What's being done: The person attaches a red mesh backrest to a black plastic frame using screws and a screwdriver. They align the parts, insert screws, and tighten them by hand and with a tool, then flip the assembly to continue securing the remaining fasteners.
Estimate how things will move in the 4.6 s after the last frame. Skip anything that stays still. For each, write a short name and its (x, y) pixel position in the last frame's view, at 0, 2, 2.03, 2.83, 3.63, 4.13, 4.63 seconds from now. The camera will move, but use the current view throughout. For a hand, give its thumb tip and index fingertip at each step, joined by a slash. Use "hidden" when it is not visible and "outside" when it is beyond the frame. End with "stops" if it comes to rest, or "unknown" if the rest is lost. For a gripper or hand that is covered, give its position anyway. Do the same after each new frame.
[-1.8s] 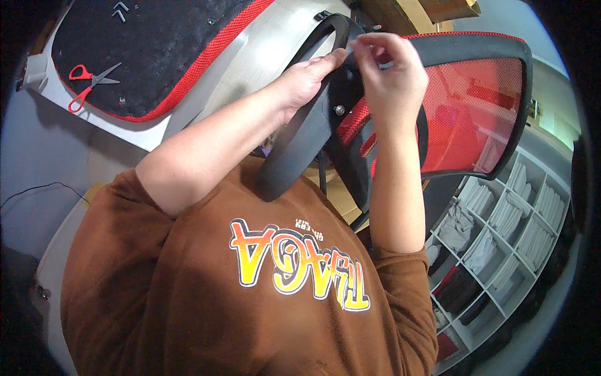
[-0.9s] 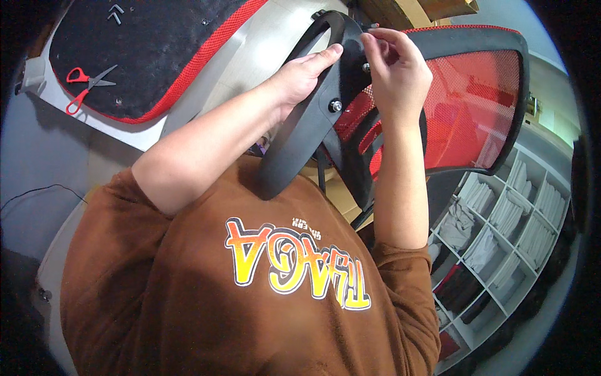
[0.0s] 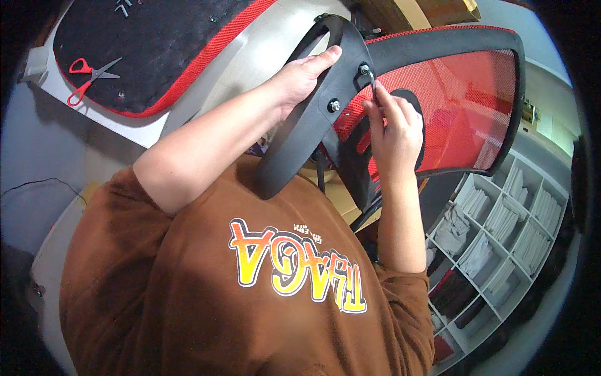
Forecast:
red mesh chair backrest: (434, 107) (435, 111) (435, 112) (439, 109) (434, 116) stops
metal hex key: (373, 86) (376, 82) (377, 84) (378, 64) (371, 80) (384, 67) (386, 71)
left hand: (337, 49)/(349, 72) (337, 55)/(347, 79) (336, 55)/(346, 79) (341, 50)/(350, 73) (329, 47)/(341, 73) (332, 50)/(343, 74) (345, 74)/(346, 85)
right hand: (366, 103)/(374, 87) (383, 91)/(389, 79) (380, 96)/(386, 84) (375, 59)/(383, 45) (368, 88)/(377, 88) (362, 68)/(376, 68) (366, 65)/(374, 67)

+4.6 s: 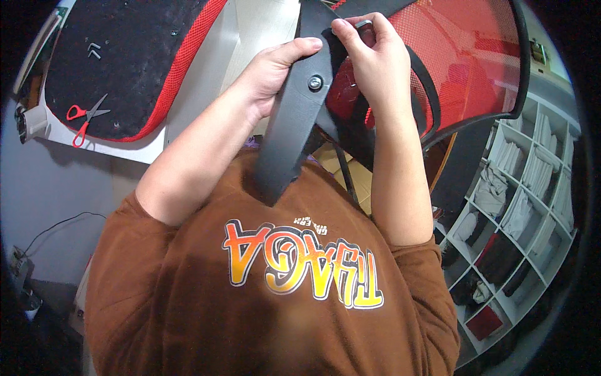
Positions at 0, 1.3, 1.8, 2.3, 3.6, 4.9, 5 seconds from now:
black plastic armrest: (302, 94) (314, 101) (325, 102) (291, 80) (329, 106) (336, 125) (334, 126)
red mesh chair backrest: (432, 62) (437, 109) (440, 109) (403, 85) (417, 77) (420, 87) (421, 86)
metal hex key: (363, 23) (341, 123) (383, 139) hidden (377, 137) (384, 117) (384, 117)
silver bolt with washer: hidden (363, 49) (362, 46) (324, 15) (336, 41) (355, 62) (351, 61)
silver bolt with washer: (316, 83) (332, 99) (335, 98) (300, 66) (334, 89) (348, 118) (346, 119)
left hand: (316, 39)/(325, 51) (343, 56)/(343, 63) (345, 50)/(346, 60) (315, 26)/(320, 38) (327, 52)/(335, 66) (344, 105)/(339, 96) (344, 105)/(340, 97)
right hand: (336, 23)/(349, 24) (330, 108)/(337, 91) (370, 117)/(380, 110) (417, 161)/(409, 160) (369, 122)/(375, 115) (348, 118)/(368, 133) (348, 118)/(369, 133)

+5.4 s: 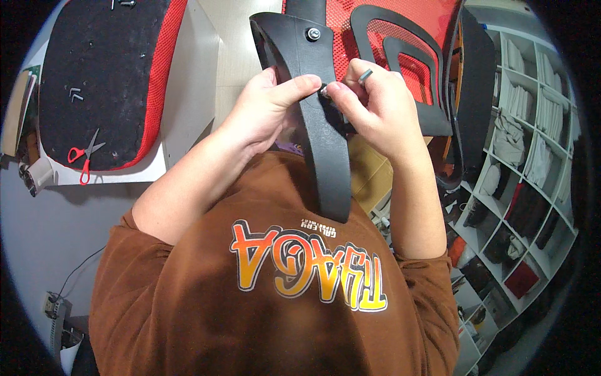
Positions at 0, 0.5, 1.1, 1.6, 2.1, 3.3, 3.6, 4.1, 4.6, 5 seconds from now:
black plastic armrest: (316, 103) (318, 99) (308, 98) (309, 94) (320, 102) (303, 96) (300, 97) (311, 96) (308, 98) (304, 98)
red mesh chair backrest: (390, 38) (414, 42) (408, 41) (416, 51) (472, 83) (427, 49) (379, 57) (419, 41) (406, 50) (403, 51)
metal hex key: (365, 76) (384, 115) (394, 114) (370, 97) (463, 80) hidden hidden (327, 11) (316, 9) (308, 8)
silver bolt with washer: (313, 34) (317, 28) (297, 29) (305, 24) (314, 26) (295, 22) (289, 24) (306, 22) (304, 26) (300, 27)
silver bolt with washer: (325, 90) (340, 89) (353, 76) (339, 72) hidden hidden hidden hidden hidden hidden
left hand: (317, 74)/(319, 69) (320, 71)/(318, 67) (307, 73)/(305, 68) (308, 68)/(309, 62) (322, 72)/(320, 64) (302, 63)/(299, 59) (299, 65)/(301, 59) (311, 65)/(304, 54) (303, 65)/(303, 60) (292, 65)/(296, 62)
right hand: (329, 92)/(360, 97) (336, 99)/(371, 113) (347, 82)/(374, 113) (333, 78)/(353, 97) (426, 36)/(424, 59) outside outside (320, 12)/(319, 9) (305, 16)/(319, 29) (302, 36)/(317, 19)

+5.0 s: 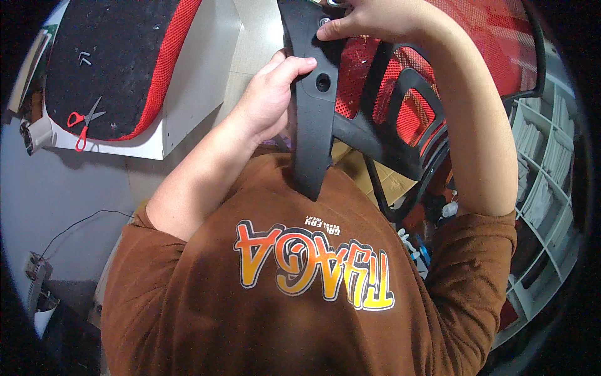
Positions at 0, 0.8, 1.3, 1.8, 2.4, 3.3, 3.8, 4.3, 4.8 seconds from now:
black plastic armrest: (316, 97) (312, 93) (302, 88) (307, 92) (324, 96) (304, 93) (319, 101) (315, 98) (303, 96)
red mesh chair backrest: (428, 66) (455, 61) (431, 68) (428, 60) (443, 78) (413, 73) (419, 69) (420, 70) (424, 75)
metal hex key: (335, 3) (401, 13) (368, 67) (384, 59) (390, 42) (362, 36) (370, 36) (374, 35) (375, 32)
silver bolt with washer: (324, 23) (354, 3) (346, 81) (335, 51) stops
left hand: (309, 60)/(314, 58) (313, 58)/(316, 57) (296, 53)/(306, 59) (300, 58)/(313, 60) (316, 60)/(326, 64) (303, 66)/(313, 66) (316, 74)/(325, 76) (313, 72)/(324, 74) (306, 63)/(313, 69)
right hand: (324, 31)/(343, 16) (365, 14)/(364, 7) (353, 67)/(348, 63) (357, 61)/(346, 54) (382, 50)/(382, 44) (365, 41)/(363, 34) (374, 44)/(368, 32) (378, 44)/(369, 32) (377, 39)/(368, 28)

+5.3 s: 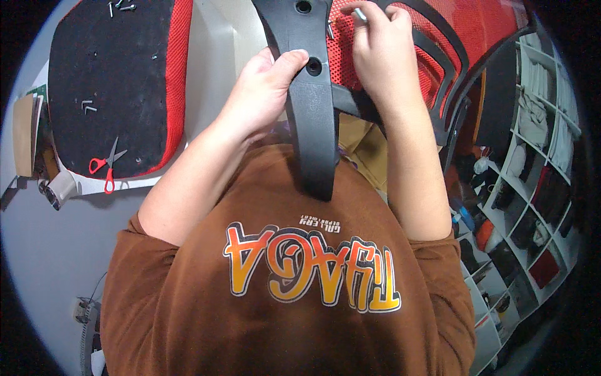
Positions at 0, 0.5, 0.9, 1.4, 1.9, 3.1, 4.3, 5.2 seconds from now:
black plastic armrest: (311, 86) (318, 82) (320, 79) (317, 86) (311, 84) (315, 86) (326, 83) (332, 91)
red mesh chair backrest: (427, 45) (431, 47) (427, 33) (442, 53) (452, 62) (450, 55) (454, 49) (455, 49)
metal hex key: (361, 16) (343, 24) (349, 21) (356, 37) (407, 32) (413, 22) (421, 14) (380, 77)
silver bolt with washer: (331, 30) (336, 33) (341, 36) (346, 39) (383, 29) (389, 20) (393, 10) (340, 75)
left hand: (302, 49)/(313, 58) (308, 45)/(320, 56) (311, 45)/(317, 54) (310, 51)/(319, 57) (303, 49)/(309, 55) (312, 51)/(319, 59) (327, 48)/(332, 52) (339, 52)/(344, 63)
right hand: (363, 21)/(356, 9) (352, 30)/(350, 13) (349, 26)/(353, 9) (355, 41)/(364, 40) (387, 21)/(395, 22) (400, 11)/(403, 14) (405, 0)/(405, 4) (349, 83)/(352, 69)

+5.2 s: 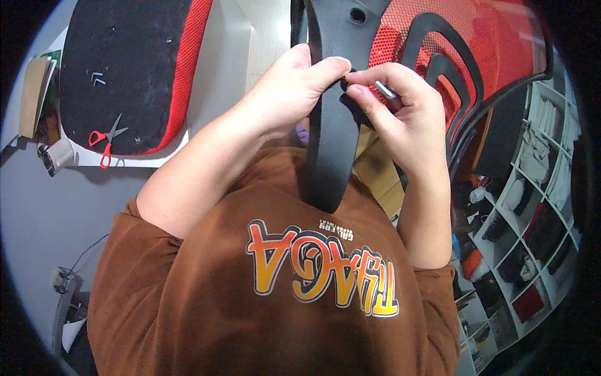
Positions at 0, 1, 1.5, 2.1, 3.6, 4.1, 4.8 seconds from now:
black plastic armrest: (336, 98) (341, 100) (341, 102) (343, 107) (344, 111) (341, 108) (349, 108)
metal hex key: (385, 90) (403, 69) (366, 94) (364, 89) (367, 100) (364, 108) (393, 75)
silver bolt with washer: (346, 83) (350, 82) (351, 83) (356, 90) (356, 93) (359, 94) (362, 89)
left hand: (348, 61)/(352, 73) (347, 61)/(344, 70) (347, 65)/(346, 73) (352, 64)/(360, 79) (352, 72)/(349, 79) (354, 69)/(351, 77) (360, 69)/(365, 75)
right hand: (353, 92)/(358, 79) (388, 77)/(404, 60) (375, 86)/(379, 80) (369, 82)/(372, 74) (368, 103)/(394, 104) (357, 114)/(376, 114) (378, 98)/(393, 50)

